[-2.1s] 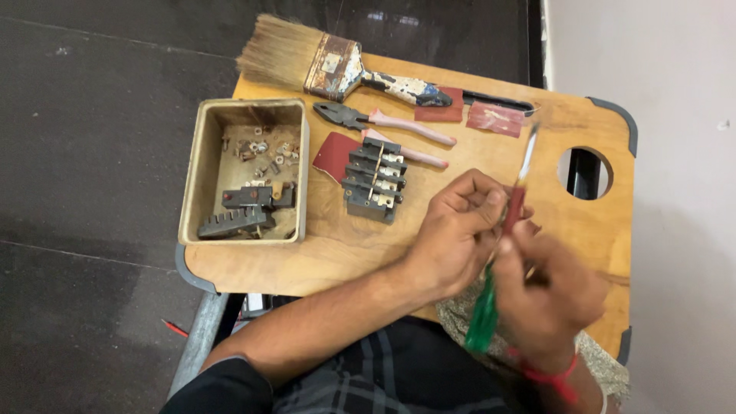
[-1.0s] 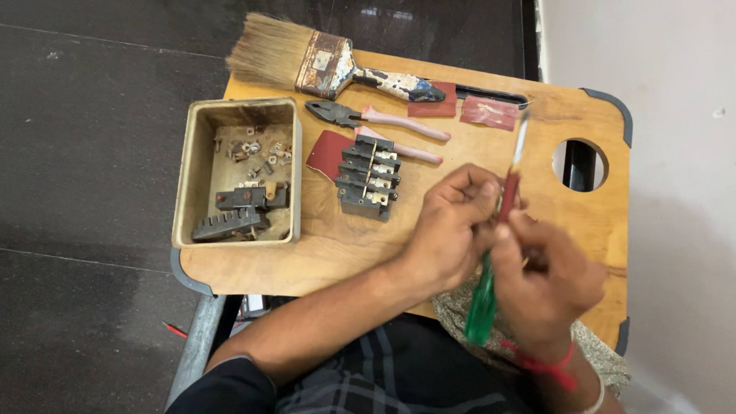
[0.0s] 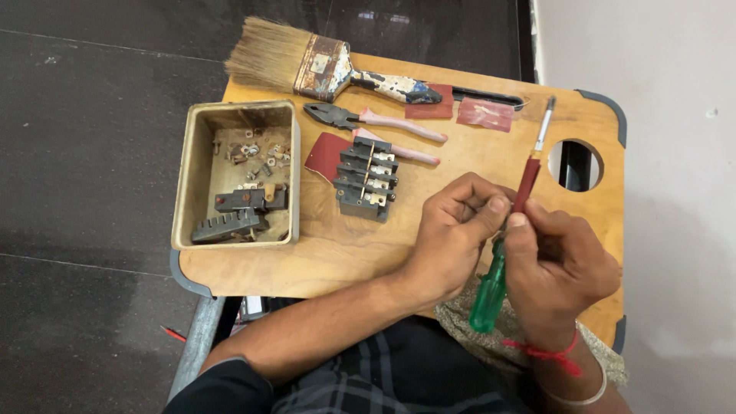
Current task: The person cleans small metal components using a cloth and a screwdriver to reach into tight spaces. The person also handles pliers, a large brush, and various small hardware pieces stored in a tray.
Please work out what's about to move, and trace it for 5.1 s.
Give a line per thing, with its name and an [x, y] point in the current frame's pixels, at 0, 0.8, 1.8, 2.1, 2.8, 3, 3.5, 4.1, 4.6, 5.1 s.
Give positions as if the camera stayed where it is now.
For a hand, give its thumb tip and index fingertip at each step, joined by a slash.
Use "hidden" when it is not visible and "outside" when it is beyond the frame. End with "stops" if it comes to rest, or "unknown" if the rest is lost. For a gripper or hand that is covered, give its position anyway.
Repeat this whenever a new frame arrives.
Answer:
green-handled screwdriver with red sandpaper wrapped around its shaft: [517, 214] [507, 219] [496, 228] [497, 225] [486, 229] [504, 212] [506, 209] [552, 226] [517, 220] [503, 218]
small metal contact piece: [507, 214] hidden hidden hidden [507, 207] [497, 207] [497, 208] [497, 202] [510, 203] [500, 205]
left hand: [505, 198]/[512, 201] [491, 191]/[502, 195] [486, 197]/[496, 203] [490, 191]/[498, 194] [493, 189]/[507, 193] [491, 183]/[500, 194] [493, 186]/[502, 194] [480, 188]/[489, 193] [494, 210]/[508, 205] [492, 210]/[500, 199]
right hand: [513, 221]/[526, 220] [504, 229]/[519, 223] [503, 234]/[516, 224] [504, 229]/[516, 220] [490, 230]/[502, 224] [499, 221]/[509, 216] [503, 223]/[511, 219] [564, 215]/[558, 208] [517, 221]/[531, 217] [501, 224]/[511, 224]

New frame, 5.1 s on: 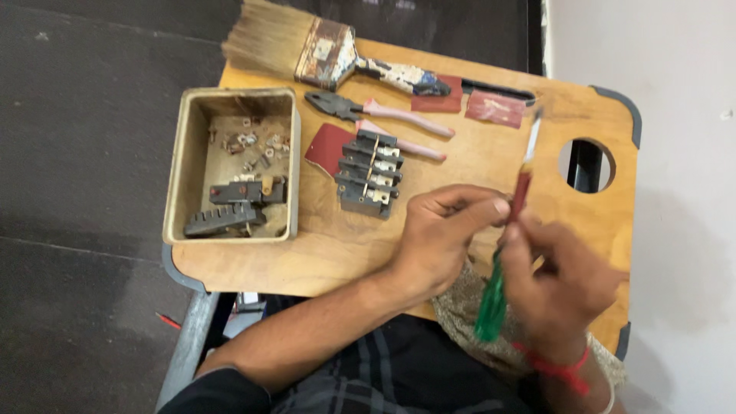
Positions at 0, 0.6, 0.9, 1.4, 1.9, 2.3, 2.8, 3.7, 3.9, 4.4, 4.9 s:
green-handled screwdriver with red sandpaper wrapped around its shaft: [513, 222] [504, 234] [508, 229] [508, 229] [504, 234] [524, 219] [523, 219] [557, 228] [534, 228] [513, 222] [495, 246]
small metal contact piece: [509, 207] [519, 209] [522, 208] [522, 208] [519, 205] [516, 204] [514, 204] [511, 203] [513, 205] [505, 216] [489, 201]
left hand: [501, 212]/[510, 201] [489, 204]/[496, 207] [494, 199]/[500, 201] [499, 200]/[503, 198] [504, 190]/[503, 202] [512, 210]/[513, 220] [505, 210]/[508, 213] [490, 200]/[502, 201] [493, 204]/[503, 201] [491, 214]/[495, 211] [483, 204]/[479, 207]
right hand: [511, 228]/[521, 228] [507, 228]/[521, 218] [509, 227]/[520, 220] [505, 230]/[519, 226] [503, 237]/[516, 235] [518, 227]/[527, 222] [521, 227]/[528, 223] [574, 235]/[568, 220] [539, 248]/[551, 226] [518, 229]/[524, 215] [504, 243]/[514, 226]

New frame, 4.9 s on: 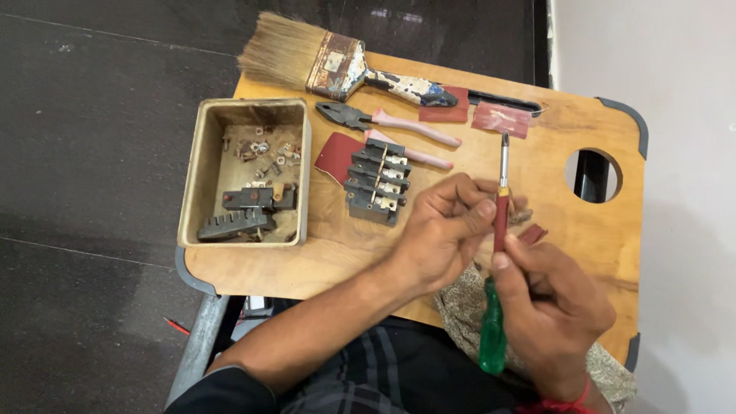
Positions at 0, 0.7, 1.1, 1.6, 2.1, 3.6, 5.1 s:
green-handled screwdriver with red sandpaper wrapped around its shaft: [499, 250] [502, 227] [498, 227] [496, 237] [496, 236] [508, 217] [504, 224]
small metal contact piece: [493, 206] hidden hidden hidden hidden [501, 207] [519, 210]
left hand: [487, 209]/[484, 212] [497, 200]/[492, 211] [485, 194]/[489, 205] [483, 192]/[487, 196] [497, 204]/[494, 208] [487, 194]/[490, 201] [489, 205]/[490, 212]
right hand: [508, 247]/[518, 231] [502, 237]/[513, 226] [501, 234]/[511, 226] [500, 240]/[512, 228] [502, 243]/[514, 232] [505, 224]/[516, 212] [505, 241]/[516, 233]

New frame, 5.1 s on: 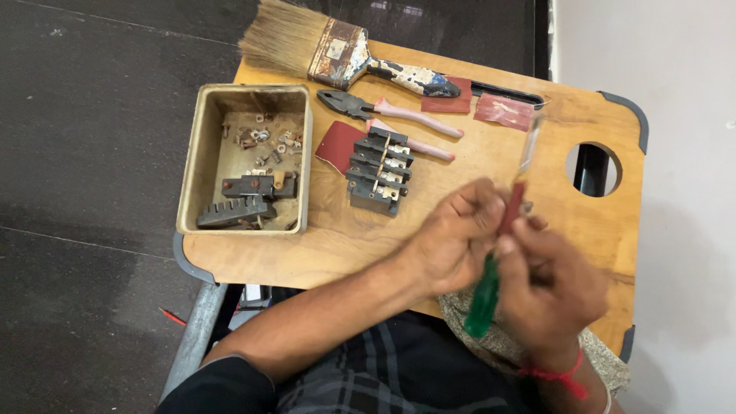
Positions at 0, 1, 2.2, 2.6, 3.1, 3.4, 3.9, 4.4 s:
green-handled screwdriver with red sandpaper wrapped around its shaft: [508, 222] [523, 228] [505, 244] [527, 221] [529, 250] [522, 245] [525, 233] [509, 249]
left hand: [493, 203]/[495, 210] [507, 219]/[513, 213] [507, 206]/[514, 206] [502, 210]/[509, 211] [504, 207]/[511, 201] [507, 199]/[517, 200] [508, 210]/[517, 209] [505, 216]/[511, 217]
right hand: [509, 239]/[520, 231] [518, 233]/[529, 225] [511, 241]/[523, 236] [535, 216]/[539, 209] [537, 249]/[550, 242] [520, 246]/[535, 239] [519, 235]/[534, 230] [516, 242]/[530, 238]

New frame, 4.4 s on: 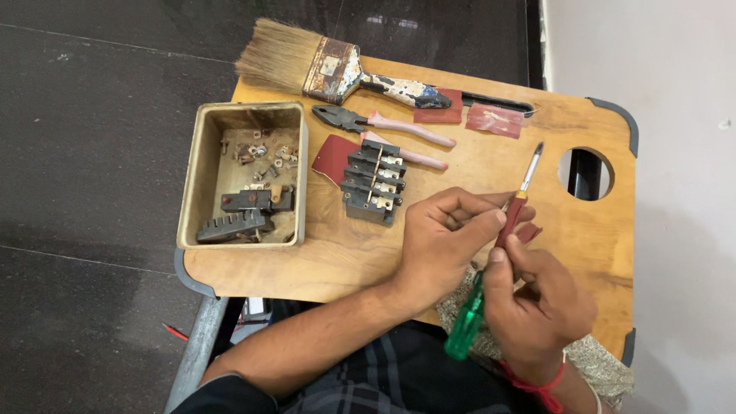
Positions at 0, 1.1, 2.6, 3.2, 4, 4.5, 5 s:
green-handled screwdriver with red sandpaper wrapped around its shaft: [499, 247] [515, 239] [532, 214] [513, 234] [509, 239] [518, 232] [515, 236]
small metal contact piece: [506, 208] [517, 206] [522, 207] [509, 209] [503, 215] stops
left hand: [493, 215]/[499, 215] [497, 213]/[500, 223] [512, 211]/[508, 220] [511, 225]/[502, 222] stops
right hand: [505, 240]/[519, 235] [523, 234]/[534, 231] [527, 223]/[534, 221] [519, 236]/[529, 227] [515, 235]/[526, 227] [522, 230]/[530, 226] [518, 236]/[529, 231]

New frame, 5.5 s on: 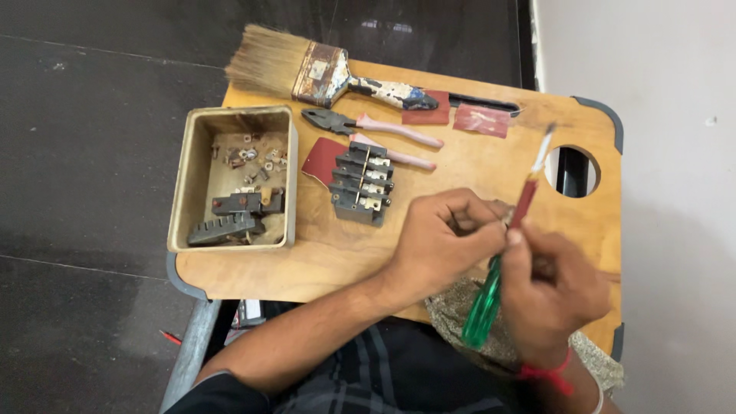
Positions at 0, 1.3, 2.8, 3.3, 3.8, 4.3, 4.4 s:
green-handled screwdriver with red sandpaper wrapped around its shaft: [512, 233] [513, 235] [501, 240] [484, 240] stops
small metal contact piece: [507, 219] [510, 208] [514, 210] [500, 196] [489, 198] [505, 209] [505, 207]
left hand: [504, 226]/[496, 230] [502, 215]/[509, 213] [493, 211]/[502, 216] [478, 195]/[489, 200] [476, 186]/[490, 194] [487, 200]/[495, 205] [480, 199]/[492, 207]
right hand: [517, 229]/[525, 227] [520, 237]/[531, 230] [511, 229]/[519, 220] [490, 235]/[500, 225] [491, 234]/[505, 227] [498, 237]/[506, 228] [497, 235]/[507, 225]

